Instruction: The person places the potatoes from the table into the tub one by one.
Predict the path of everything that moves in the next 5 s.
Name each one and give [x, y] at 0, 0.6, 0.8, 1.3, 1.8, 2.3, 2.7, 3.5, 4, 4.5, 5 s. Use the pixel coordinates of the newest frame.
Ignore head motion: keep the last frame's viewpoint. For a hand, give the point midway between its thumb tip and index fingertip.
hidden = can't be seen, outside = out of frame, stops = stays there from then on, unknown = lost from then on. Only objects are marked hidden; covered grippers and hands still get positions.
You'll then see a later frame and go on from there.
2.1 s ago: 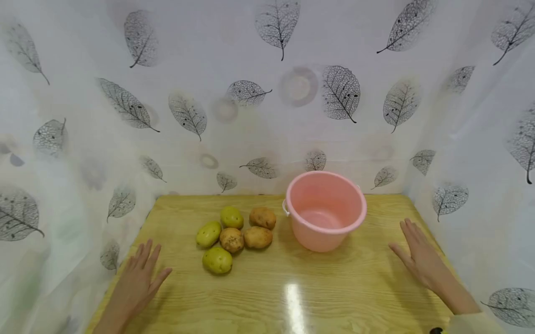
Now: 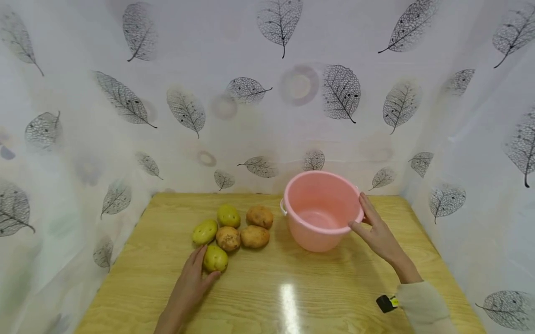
yellow-green potato: [216, 259] [215, 259] [216, 259] [218, 258] [220, 258] [221, 258] [220, 258] [216, 254] [212, 241] [219, 227] [228, 215]
left hand: [211, 258] [213, 258] [214, 258] [214, 258] [217, 257] [218, 258] [218, 259] [214, 256] [210, 243] [216, 227] [225, 216]

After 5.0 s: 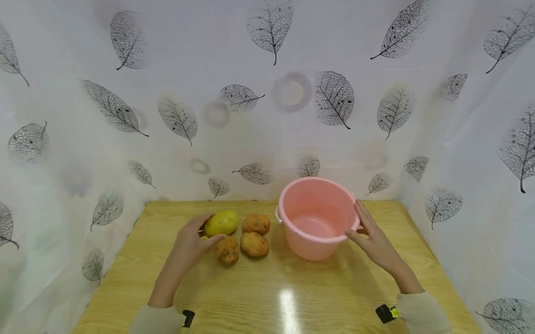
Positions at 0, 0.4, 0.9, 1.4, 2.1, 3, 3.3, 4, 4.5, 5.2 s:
yellow-green potato: [221, 224] [233, 212] [251, 203] [276, 197] [308, 201] [323, 225] [317, 227] [305, 229] stops
left hand: [218, 225] [231, 215] [250, 205] [276, 198] [309, 202] [328, 208] [328, 209] [284, 206] [248, 210] [220, 222]

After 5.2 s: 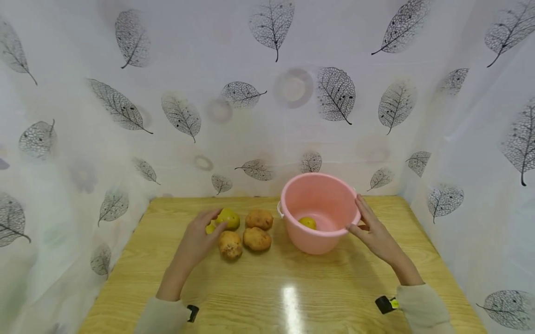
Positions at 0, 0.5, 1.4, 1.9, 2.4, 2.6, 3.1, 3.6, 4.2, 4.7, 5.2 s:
brown speckled potato: [230, 245] [230, 245] [231, 244] [232, 243] [232, 242] [232, 243] [229, 241] [227, 237] [226, 226] [232, 217] [243, 208]
left hand: [224, 218] [223, 235] [226, 247] [227, 245] [226, 246] [227, 245] [225, 243] [223, 240] [221, 229] [228, 218] [240, 210]

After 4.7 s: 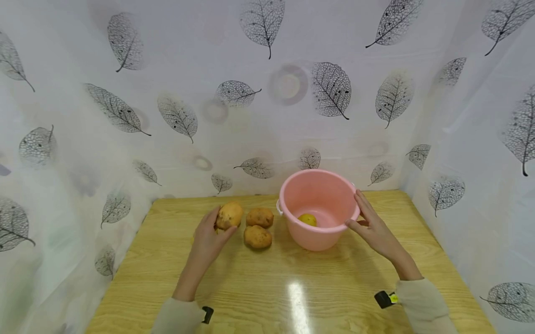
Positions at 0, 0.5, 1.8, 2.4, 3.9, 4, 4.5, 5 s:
brown speckled potato: [229, 216] [240, 207] [297, 192] [320, 194] [324, 220] stops
left hand: [227, 217] [238, 209] [298, 193] [318, 194] [283, 197] [277, 198] [243, 200] [205, 208]

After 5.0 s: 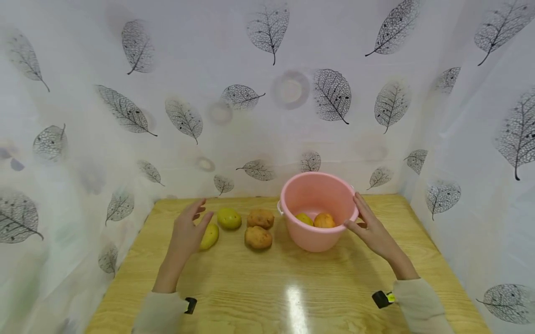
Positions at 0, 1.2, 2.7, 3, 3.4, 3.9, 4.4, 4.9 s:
yellow-green potato: [208, 237] [208, 237] [206, 235] [207, 235] [204, 232] [208, 219] [216, 210] [224, 205]
left hand: [208, 207] [197, 229] [202, 237] [203, 237] [201, 232] [205, 220] [214, 211] [223, 206]

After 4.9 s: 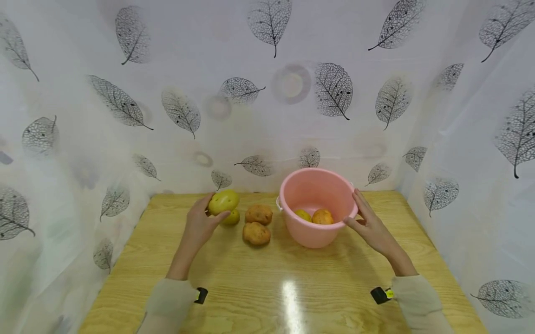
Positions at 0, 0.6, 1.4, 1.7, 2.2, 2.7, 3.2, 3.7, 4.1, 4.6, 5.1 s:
yellow-green potato: [223, 202] [244, 192] [277, 182] [290, 180] [308, 180] [311, 183] [322, 202] [317, 207] stops
left hand: [221, 202] [241, 192] [276, 182] [292, 179] [310, 181] [315, 181] [313, 182] [300, 181] [279, 183] [255, 189] [245, 197]

